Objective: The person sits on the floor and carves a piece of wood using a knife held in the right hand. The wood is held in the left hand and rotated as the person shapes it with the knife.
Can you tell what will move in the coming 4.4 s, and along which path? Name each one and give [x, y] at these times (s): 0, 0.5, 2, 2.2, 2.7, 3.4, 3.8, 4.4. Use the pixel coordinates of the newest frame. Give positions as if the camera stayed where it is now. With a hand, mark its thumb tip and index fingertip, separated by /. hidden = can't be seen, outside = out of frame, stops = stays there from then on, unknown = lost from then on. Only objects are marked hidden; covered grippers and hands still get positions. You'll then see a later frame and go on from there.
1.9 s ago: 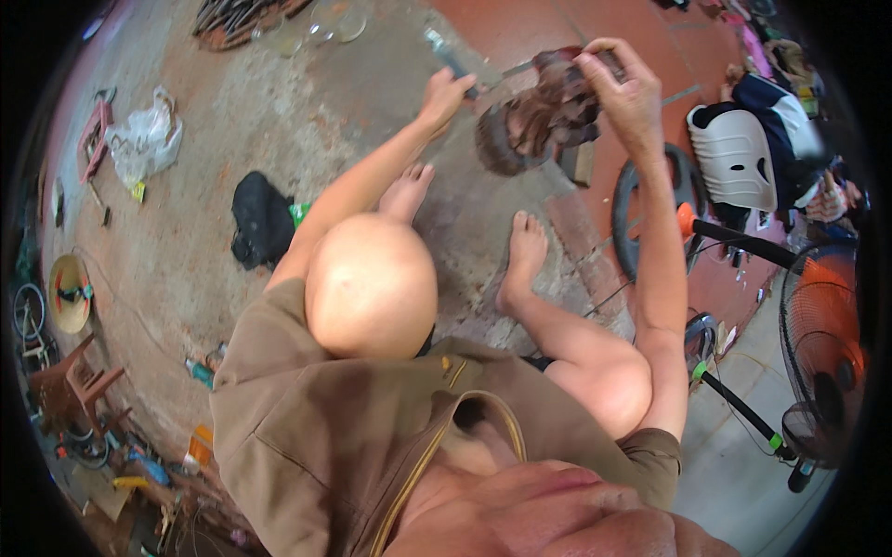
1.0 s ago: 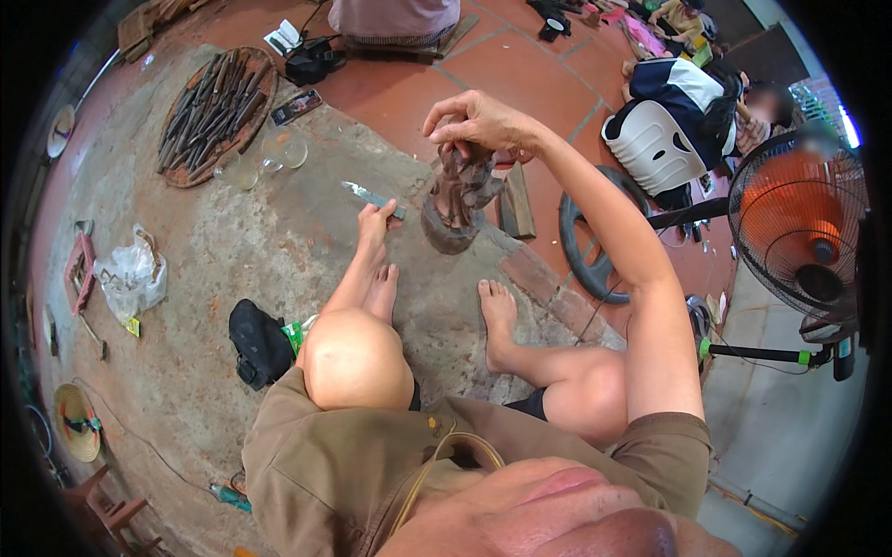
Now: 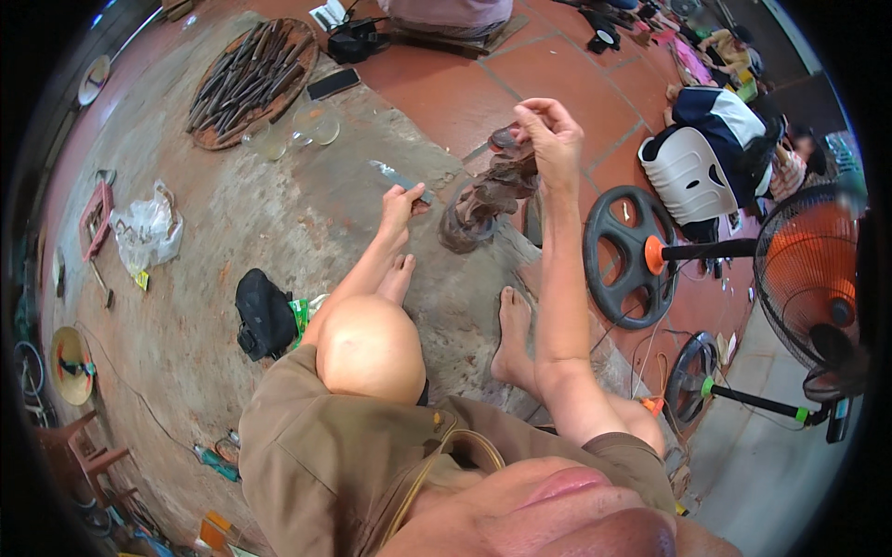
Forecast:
flat steel carving knife: [401, 181] [409, 172] [448, 163] [446, 156] [431, 172] [439, 172] [436, 173] [444, 171]
left hand: [421, 183]/[418, 190] [432, 179]/[427, 185] [462, 189]/[453, 195] [462, 180]/[453, 187] [451, 180]/[448, 184] [457, 194]/[450, 193] [454, 200]/[456, 189] [456, 199]/[458, 190]
right hand: [519, 110]/[524, 105] [549, 123]/[536, 117] [561, 133]/[547, 131] [557, 132]/[544, 131] [544, 151]/[527, 149] stops

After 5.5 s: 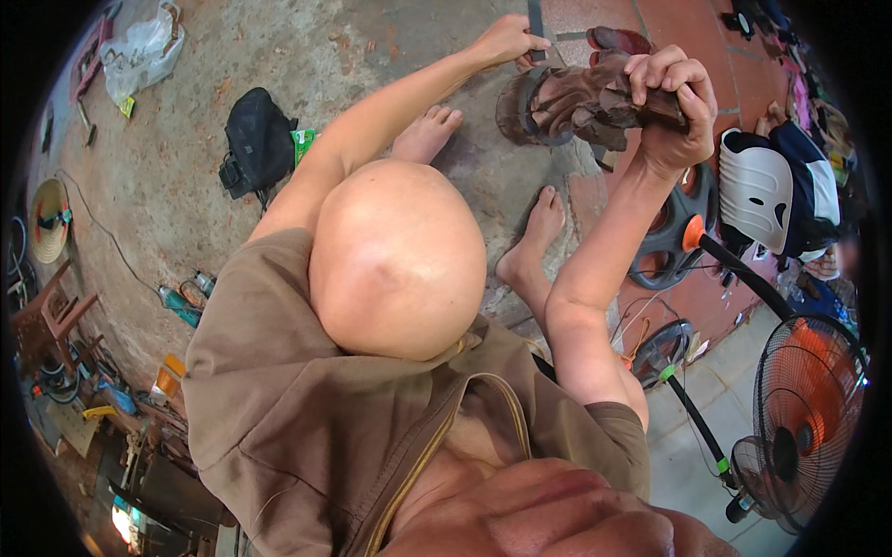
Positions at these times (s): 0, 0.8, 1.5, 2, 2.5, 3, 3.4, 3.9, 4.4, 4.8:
dark carved wooden statue: [587, 102] [587, 104] [588, 102] [588, 96] [597, 93] stops
flat steel carving knife: [537, 24] [522, 33] [523, 32] [520, 27] [527, 25] [531, 27] [519, 40] [513, 30] [520, 20] [522, 31]
left hand: [551, 46]/[541, 49] [540, 54]/[537, 58] [539, 51]/[533, 55] [538, 46]/[534, 53] [541, 43]/[537, 49] [542, 46]/[538, 48] [537, 58]/[533, 61] [535, 44]/[530, 50] [538, 39]/[526, 46] [539, 51]/[523, 56]
right hand: [688, 99]/[667, 82] [684, 100]/[662, 83] [681, 95]/[659, 76] [694, 87]/[674, 69] [711, 85]/[695, 68] [720, 92]/[708, 78] [720, 87]/[708, 75] [711, 75]/[700, 60] [713, 75]/[705, 62] [720, 85]/[711, 72]

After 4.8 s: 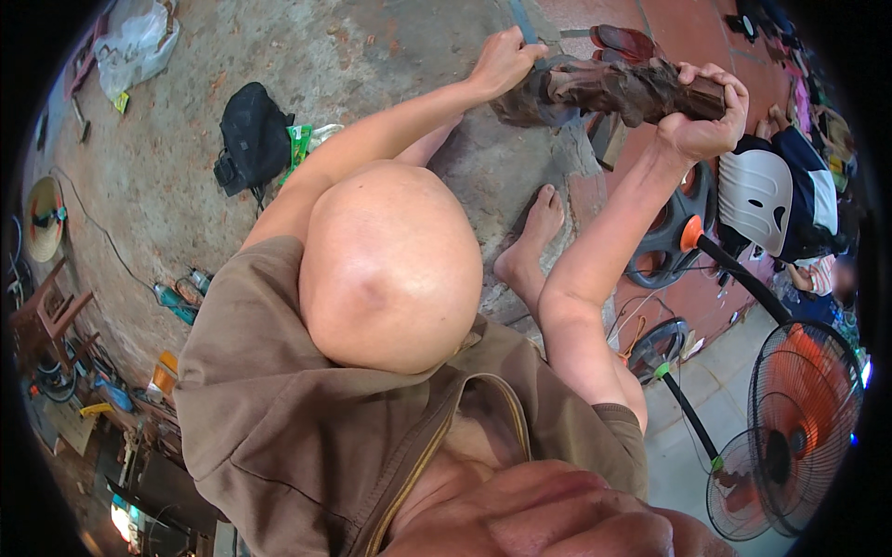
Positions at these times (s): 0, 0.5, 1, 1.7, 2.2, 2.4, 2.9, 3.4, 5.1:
dark carved wooden statue: [606, 91] [605, 90] [604, 91] [608, 96] [609, 95] [607, 91] [604, 84] [599, 76] [595, 73]
right hand: [729, 92]/[720, 78] [728, 91]/[719, 77] [729, 93]/[716, 79] [729, 103]/[721, 89] [731, 104]/[723, 89] [726, 98]/[717, 82] [724, 83]/[711, 70] [661, 58]/[708, 61] [676, 41]/[696, 57]

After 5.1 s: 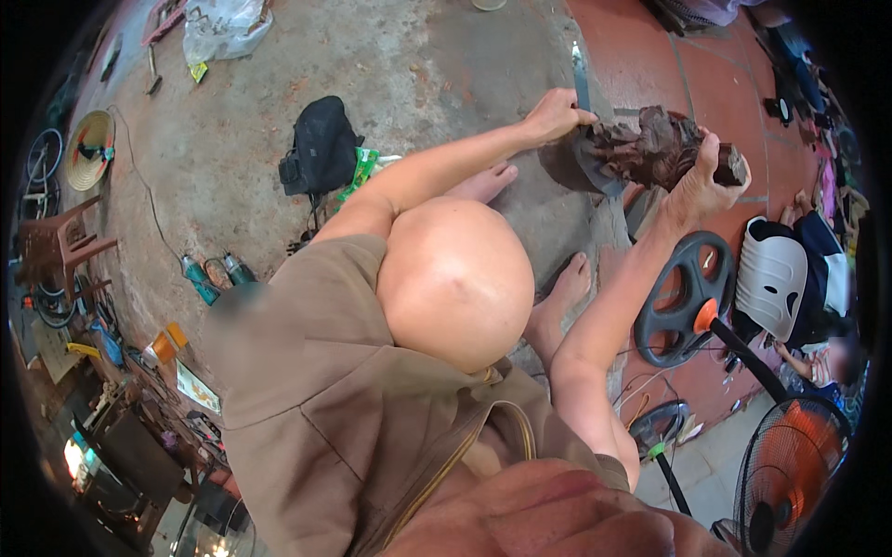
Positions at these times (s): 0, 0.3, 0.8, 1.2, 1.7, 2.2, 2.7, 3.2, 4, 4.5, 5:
flat steel carving knife: [581, 84] [593, 79] [554, 65] [554, 94] [581, 92] [566, 87] [566, 88] outside [584, 99] stops
left hand: [594, 115]/[589, 115] [596, 110]/[580, 107] [572, 89]/[560, 91] [570, 111]/[571, 111] [592, 123]/[596, 114] [584, 118]/[584, 112] [583, 117]/[578, 114] outside [593, 115]/[589, 122] [590, 118]/[585, 125] [590, 119]/[583, 126]
right hand: [710, 128]/[726, 143] [711, 129]/[727, 143] [702, 133]/[724, 145] [663, 153]/[683, 135] [689, 148]/[707, 153] [658, 131]/[684, 130] [669, 130]/[690, 130] stops

